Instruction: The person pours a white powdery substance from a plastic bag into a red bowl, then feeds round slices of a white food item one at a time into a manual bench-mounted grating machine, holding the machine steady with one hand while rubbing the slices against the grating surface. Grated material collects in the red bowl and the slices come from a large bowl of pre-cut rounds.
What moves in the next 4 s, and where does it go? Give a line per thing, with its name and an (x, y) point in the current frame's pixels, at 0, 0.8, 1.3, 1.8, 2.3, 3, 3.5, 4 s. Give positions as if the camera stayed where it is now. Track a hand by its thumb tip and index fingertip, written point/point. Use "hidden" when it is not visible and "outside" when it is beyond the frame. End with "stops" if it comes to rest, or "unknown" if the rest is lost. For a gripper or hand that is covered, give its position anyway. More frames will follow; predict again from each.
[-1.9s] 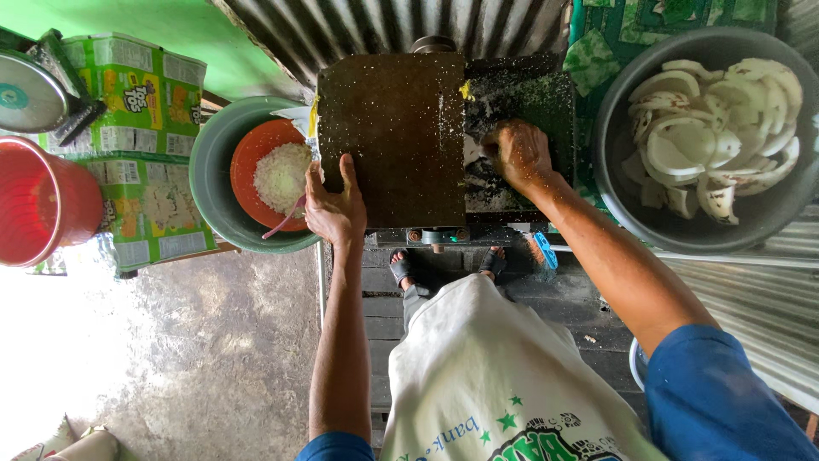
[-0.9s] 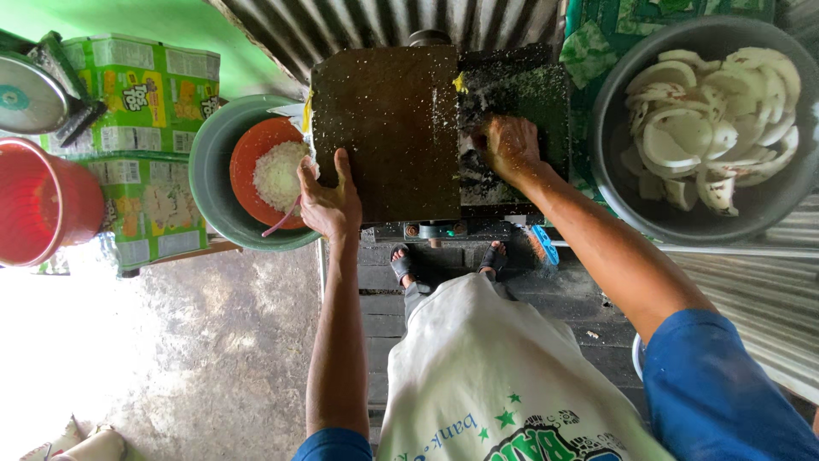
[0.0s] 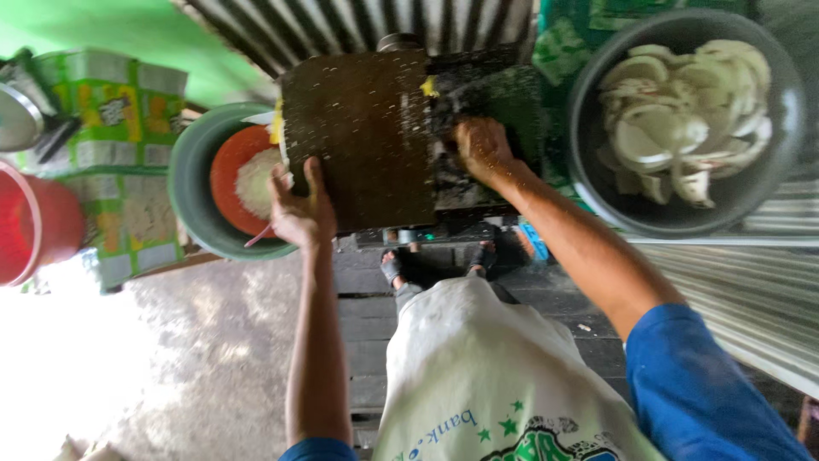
round white coconut slice: (648, 133) (647, 130) (499, 145) (459, 150) (454, 149) (449, 145) stops
right hand: (451, 125)/(451, 133) (645, 143)/(639, 123) (508, 133)/(487, 114) (476, 144)/(471, 133) (474, 147)/(457, 136) (466, 142)/(456, 134) (468, 152)/(469, 133) (472, 151)/(465, 132)

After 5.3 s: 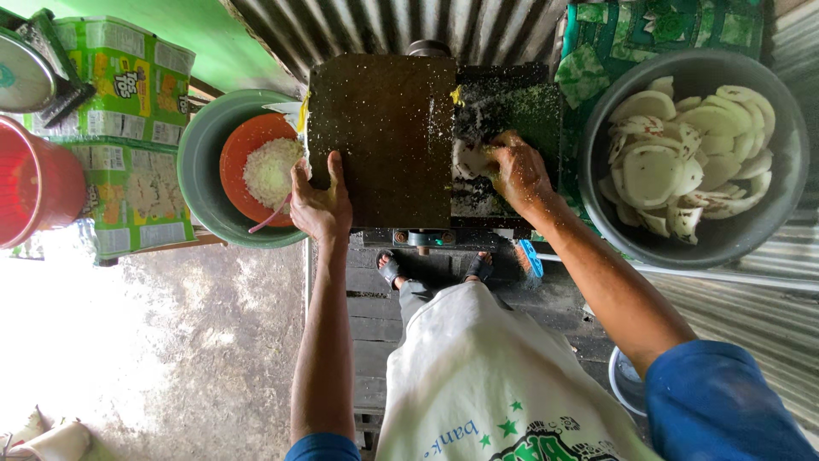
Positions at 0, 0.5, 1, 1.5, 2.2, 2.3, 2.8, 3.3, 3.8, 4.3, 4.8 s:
left hand: (336, 152)/(306, 159) (336, 152)/(304, 160) (333, 149)/(302, 155) (333, 149)/(301, 148) (332, 152)/(300, 152) (333, 153)/(301, 153) (333, 153)/(301, 152) (333, 151)/(300, 152) (331, 150)/(298, 151) (328, 149)/(287, 153) (328, 155)/(291, 156)
right hand: (497, 168)/(484, 158) (494, 162)/(480, 154) (483, 139)/(487, 121) (495, 154)/(477, 146) (494, 159)/(479, 149) (483, 159)/(478, 150) (476, 158)/(469, 148) (470, 151)/(468, 141) (465, 147)/(459, 145) (456, 149)/(455, 153) (626, 201)/(634, 179)

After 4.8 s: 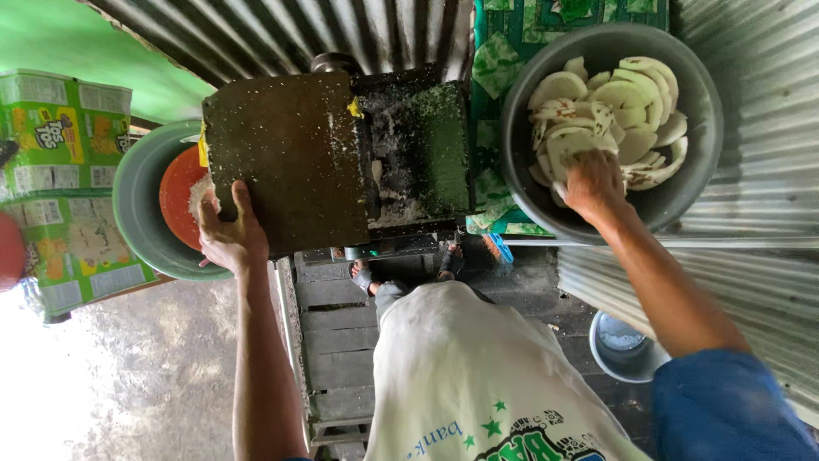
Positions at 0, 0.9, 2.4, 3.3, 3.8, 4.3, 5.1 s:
brown-speckled white coconut slice: (575, 154) (566, 132) (401, 171) (395, 170) stops
right hand: (555, 179)/(560, 156) (562, 119)/(570, 91) (415, 179)/(414, 161) (411, 177)/(403, 161) (415, 179)/(413, 167) (404, 157)/(391, 140) (422, 171)/(423, 170)

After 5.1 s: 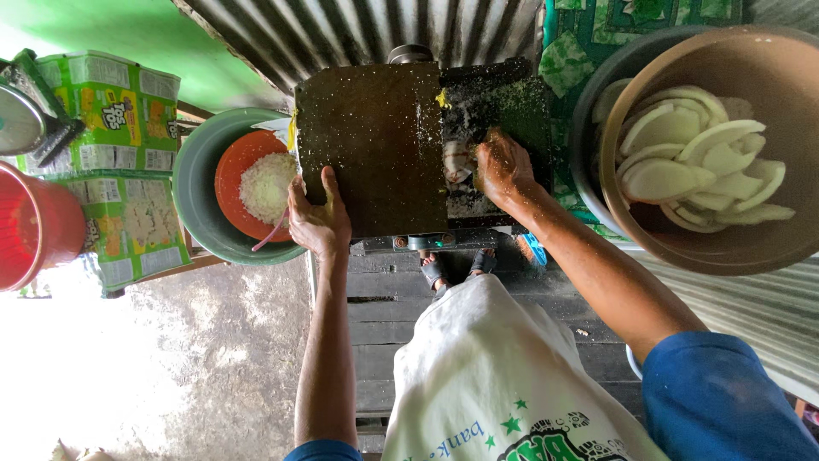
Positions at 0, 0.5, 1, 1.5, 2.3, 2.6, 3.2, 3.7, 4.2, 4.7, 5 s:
right hand: (489, 167)/(490, 166) (476, 152)/(479, 157) (459, 157)/(455, 147) (469, 156)/(456, 146) (467, 151)/(468, 145) (463, 155)/(461, 148) (466, 153)/(454, 151) (457, 135)/(468, 156) (460, 136)/(464, 150) (459, 153)/(466, 156) (657, 116)/(646, 111)

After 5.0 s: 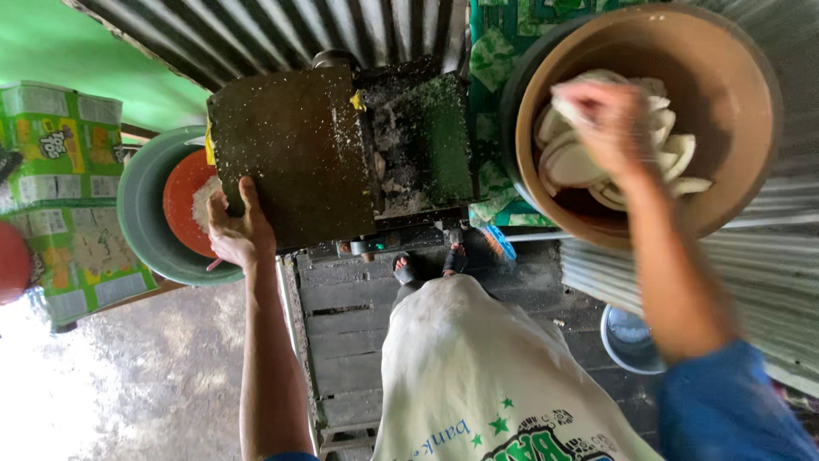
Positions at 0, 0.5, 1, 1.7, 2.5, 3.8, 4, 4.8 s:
oval white coconut slice: (577, 165) (573, 171) (560, 146) (397, 166) (389, 168) (371, 126) (367, 128) (376, 149)
right hand: (563, 98)/(553, 94) (605, 187)/(590, 173) (596, 142)/(584, 127) (404, 166)/(397, 145) (408, 173)/(405, 157) (381, 115)/(376, 107) (376, 118)/(377, 118) (387, 135)/(380, 128)

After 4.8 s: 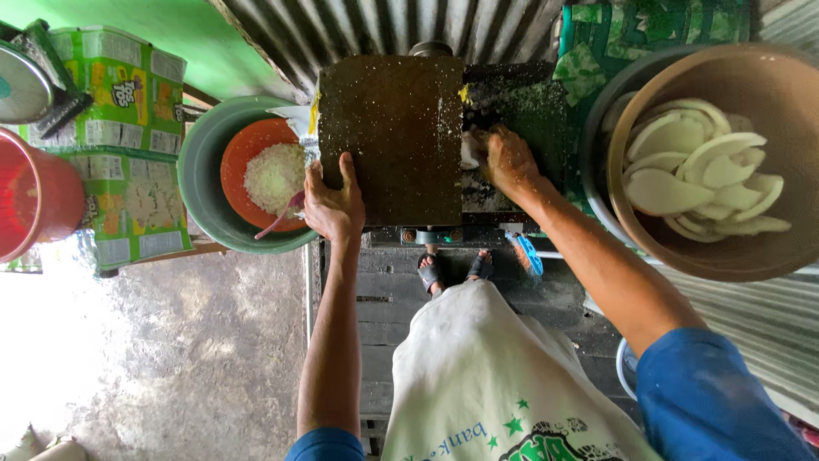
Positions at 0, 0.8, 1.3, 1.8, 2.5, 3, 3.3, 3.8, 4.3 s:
right hand: (482, 136)/(475, 128) (490, 133)/(489, 138) (484, 131)/(487, 135) (471, 152)/(471, 143) (489, 154)/(477, 156) (493, 148)/(471, 150) (489, 139)/(478, 145) (485, 148)/(480, 144) (477, 139)/(469, 133)

